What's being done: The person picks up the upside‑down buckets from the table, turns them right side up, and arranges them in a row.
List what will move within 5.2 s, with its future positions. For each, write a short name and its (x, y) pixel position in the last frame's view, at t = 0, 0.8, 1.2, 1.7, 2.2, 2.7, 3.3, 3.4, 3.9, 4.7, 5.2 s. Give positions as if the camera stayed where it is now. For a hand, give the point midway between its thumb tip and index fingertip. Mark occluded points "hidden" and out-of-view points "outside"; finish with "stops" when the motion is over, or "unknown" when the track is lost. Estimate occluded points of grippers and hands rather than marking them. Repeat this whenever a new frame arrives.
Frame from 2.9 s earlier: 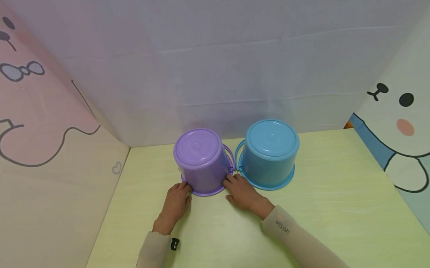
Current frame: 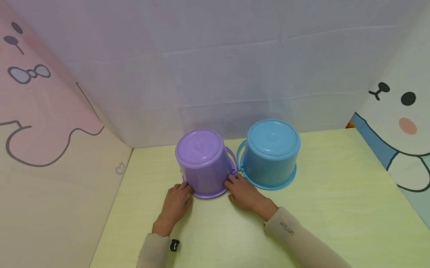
purple plastic bucket: (205, 163) (204, 161) (204, 160) (204, 160) (204, 159) (204, 158) (204, 158) (204, 157) (204, 157) (204, 155) (206, 153)
left hand: (190, 197) (189, 195) (188, 194) (186, 194) (185, 192) (184, 192) (183, 190) (183, 190) (182, 188) (180, 186) (179, 182)
right hand: (227, 192) (227, 190) (228, 190) (228, 188) (228, 186) (226, 185) (227, 184) (226, 184) (225, 183) (225, 180) (226, 178)

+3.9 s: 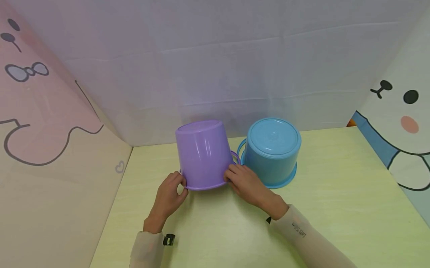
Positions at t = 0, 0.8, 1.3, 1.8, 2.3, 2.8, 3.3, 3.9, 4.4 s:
left hand: (183, 187) (181, 185) (179, 181) (178, 179) (178, 176) (179, 173) stops
right hand: (226, 182) (226, 179) (227, 177) (226, 176) (225, 173) (224, 171) (225, 170) (235, 170) (239, 174)

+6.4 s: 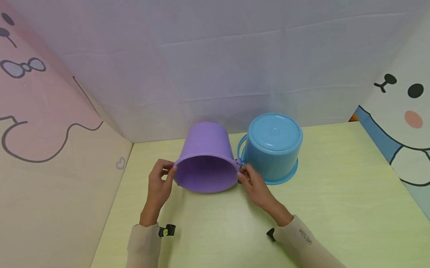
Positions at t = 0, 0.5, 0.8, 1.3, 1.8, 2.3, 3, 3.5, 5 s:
purple plastic bucket: (207, 158) (207, 160) (206, 160) (205, 162) (202, 164) (201, 161) (199, 156) (198, 152) (198, 149)
left hand: (175, 166) (173, 166) (172, 167) (171, 165) (167, 163) (166, 161) (165, 153) (164, 149) (164, 148)
right hand: (237, 175) (237, 172) (236, 174) (236, 169) (234, 162) (233, 156) (230, 145) (225, 137) (227, 137)

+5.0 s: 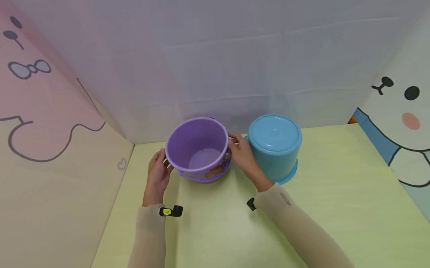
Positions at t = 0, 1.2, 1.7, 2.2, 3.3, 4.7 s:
left hand: (165, 149) (196, 180) (207, 182) (220, 183) (248, 180) (253, 185)
right hand: (227, 138) (256, 177) (269, 180) (280, 181) (288, 183) (286, 187)

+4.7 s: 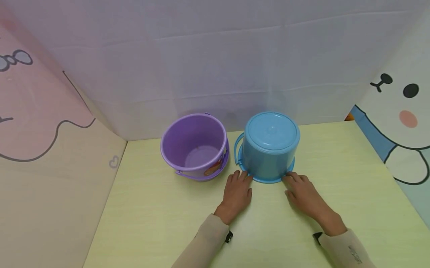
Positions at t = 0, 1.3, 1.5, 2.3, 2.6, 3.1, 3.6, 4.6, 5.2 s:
left hand: (250, 183) (248, 185) (248, 185) (248, 183) (249, 183) (250, 182) (251, 181) (254, 177) (253, 174)
right hand: (283, 186) (284, 192) (284, 192) (287, 188) (287, 187) (289, 186) (291, 183) (295, 177) (305, 167)

